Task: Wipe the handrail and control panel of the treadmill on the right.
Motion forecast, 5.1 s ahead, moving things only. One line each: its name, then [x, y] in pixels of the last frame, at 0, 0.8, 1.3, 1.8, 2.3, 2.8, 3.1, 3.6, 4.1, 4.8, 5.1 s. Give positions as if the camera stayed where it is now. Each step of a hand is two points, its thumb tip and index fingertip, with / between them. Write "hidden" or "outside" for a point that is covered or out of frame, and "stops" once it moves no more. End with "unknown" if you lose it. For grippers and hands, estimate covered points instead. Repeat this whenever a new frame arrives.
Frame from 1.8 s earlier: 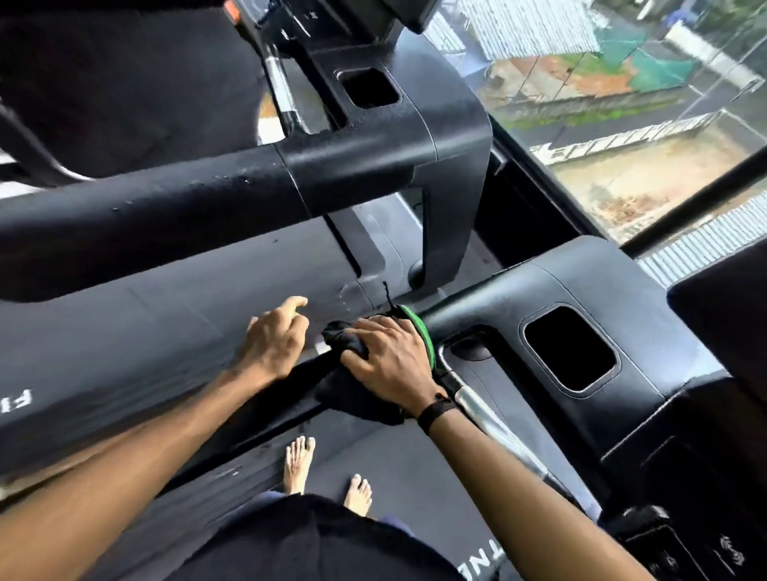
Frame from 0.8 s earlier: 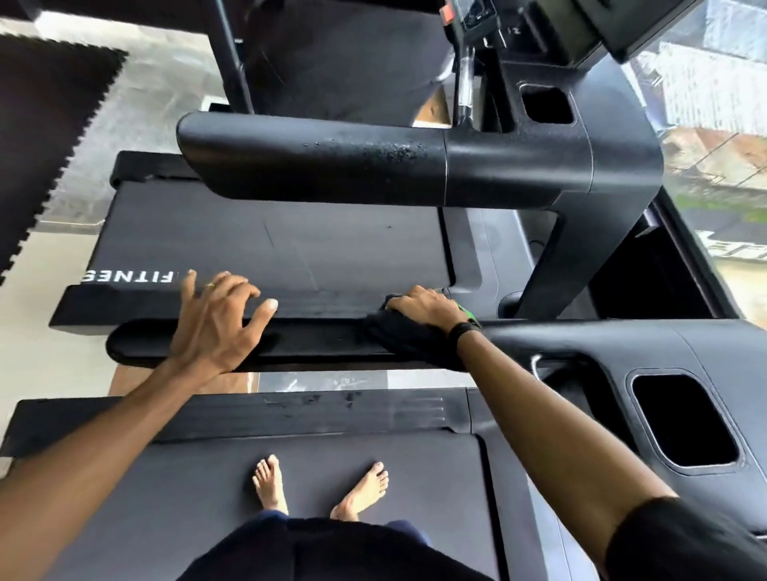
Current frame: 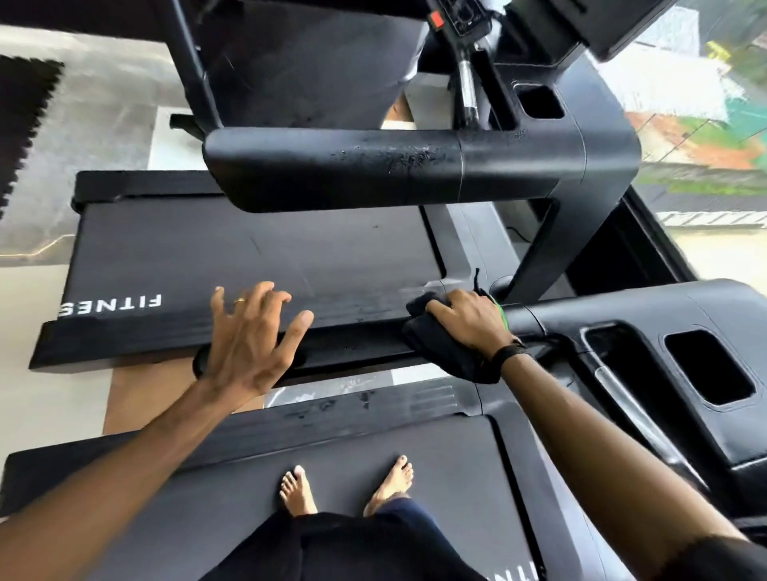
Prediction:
black and green cleaning cloth: [455, 333] [392, 347] [340, 339] [366, 327] [306, 360] [285, 337] [266, 372] [233, 353] [268, 376] [431, 351] [465, 339]
left hand: [304, 315]/[283, 306] [284, 312]/[268, 299] [272, 304]/[261, 290] [220, 295]/[217, 282] [211, 292]/[206, 285] [177, 292]/[187, 279] [143, 329]/[168, 307] [123, 332]/[149, 316] [201, 311]/[209, 290] [308, 383]/[308, 337] [305, 348]/[304, 315]
right hand: [432, 302]/[443, 314] [369, 316]/[374, 318] [296, 316]/[318, 322] [327, 310]/[344, 321] [271, 343]/[275, 337] [243, 318]/[261, 328] [235, 374]/[221, 342] [185, 344]/[212, 346] [217, 387]/[226, 354] [413, 335]/[420, 318] [447, 315]/[448, 305]

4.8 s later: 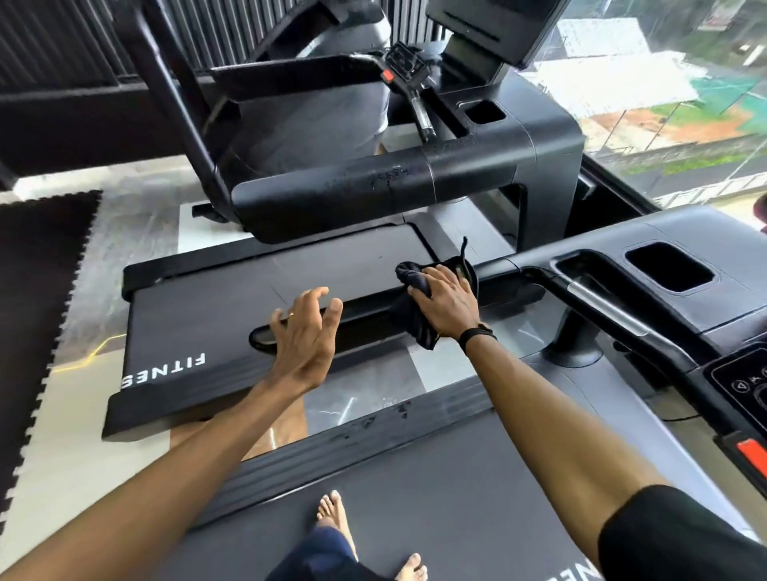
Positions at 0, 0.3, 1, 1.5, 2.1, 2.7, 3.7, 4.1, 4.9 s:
black and green cleaning cloth: [431, 300] [458, 288] [394, 305] [294, 343] [249, 349] [241, 332] [295, 337] [351, 352] [370, 344]
left hand: [334, 302]/[331, 291] [330, 291]/[326, 282] [294, 288]/[310, 289] [256, 297]/[278, 302] [223, 331]/[252, 327] [287, 299]/[316, 290] [329, 334]/[354, 331] [339, 316]/[367, 299] [452, 281]/[468, 274]
right hand: [413, 288]/[418, 279] [437, 270]/[439, 267] [366, 295]/[377, 285] [257, 334]/[272, 319] [225, 352]/[251, 327] [245, 331]/[273, 356] [311, 328]/[341, 345] [374, 328]/[368, 328] [407, 324]/[400, 320]

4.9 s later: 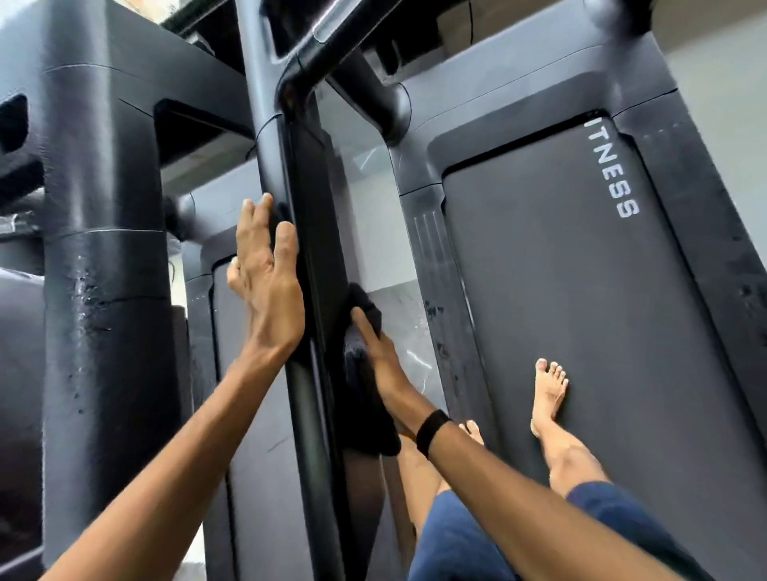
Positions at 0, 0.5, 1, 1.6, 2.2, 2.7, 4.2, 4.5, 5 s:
black and green cleaning cloth: [366, 371] [315, 205] [314, 173] [308, 178] [333, 56] outside [281, 134] [290, 100] outside
left hand: [278, 227]/[270, 198] [259, 170]/[273, 161] [264, 170]/[267, 149] [248, 173]/[266, 152] [293, 168]/[225, 149] [286, 168]/[235, 155] [288, 173]/[225, 149] [245, 141]/[235, 117] outside
right hand: [341, 310]/[334, 318] [302, 161]/[320, 136] [289, 116]/[315, 101] [278, 190]/[280, 140] [276, 91]/[304, 45] [417, 44]/outside [339, 155]/[245, 121] [295, 125]/[233, 103] outside

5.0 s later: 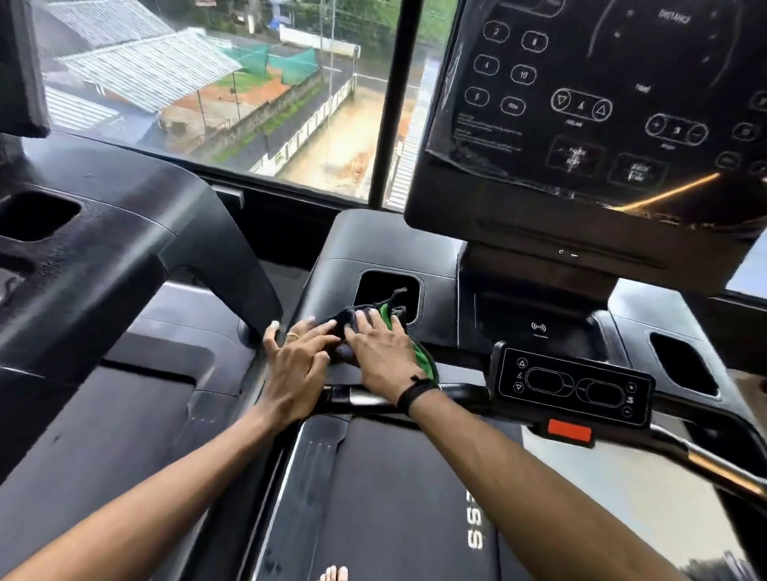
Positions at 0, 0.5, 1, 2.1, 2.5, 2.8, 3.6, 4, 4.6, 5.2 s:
black and green cleaning cloth: [378, 341] [460, 340] [453, 336] [543, 355] [669, 491] outside outside outside outside outside
left hand: [322, 351]/[340, 337] [374, 336]/[381, 321] [379, 337]/[382, 334] [569, 323]/[559, 342] [716, 474]/[694, 480] outside outside outside outside outside
right hand: [357, 349]/[346, 320] [454, 344]/[458, 312] [448, 343]/[449, 311] [517, 362]/[586, 284] [679, 493]/[711, 445] outside outside outside outside outside

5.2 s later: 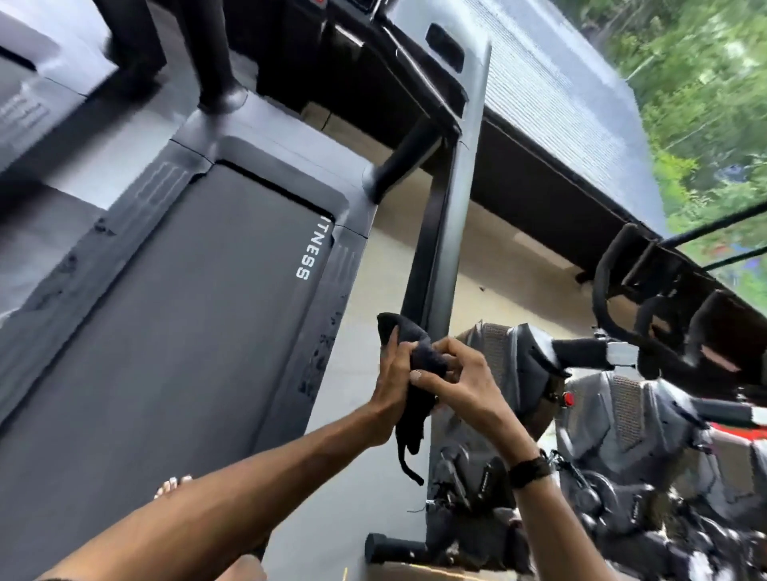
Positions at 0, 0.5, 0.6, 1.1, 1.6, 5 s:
black and green cleaning cloth: [413, 377] [429, 359] [428, 359] [409, 360] [407, 311] hidden
left hand: [418, 338]/[414, 346] [407, 320]/[400, 324] [409, 319]/[401, 322] [405, 334]/[401, 313] [422, 279]/[414, 257] unknown
right hand: [410, 372]/[423, 364] [400, 271]/[446, 260] [400, 266]/[448, 246] [418, 261]/[448, 242] [441, 254]/[450, 245] unknown

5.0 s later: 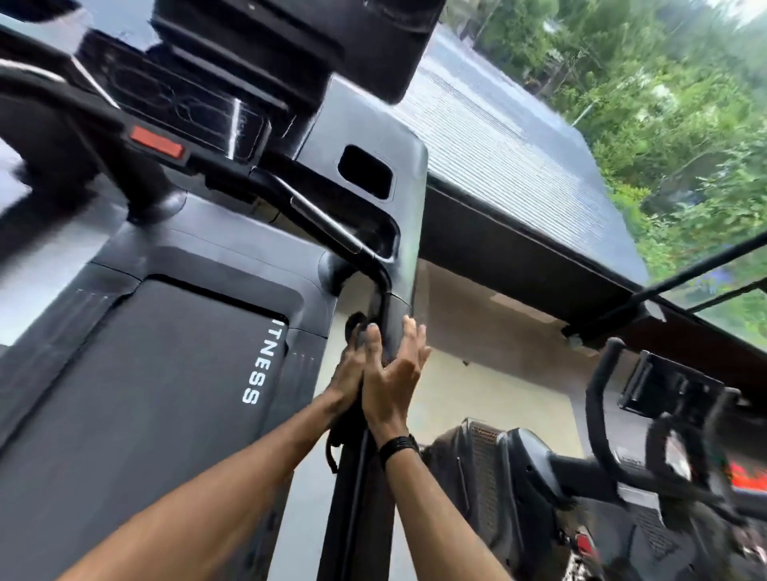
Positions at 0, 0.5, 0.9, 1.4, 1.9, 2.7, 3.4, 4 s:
black and green cleaning cloth: hidden [350, 432] [325, 445] outside hidden hidden hidden outside

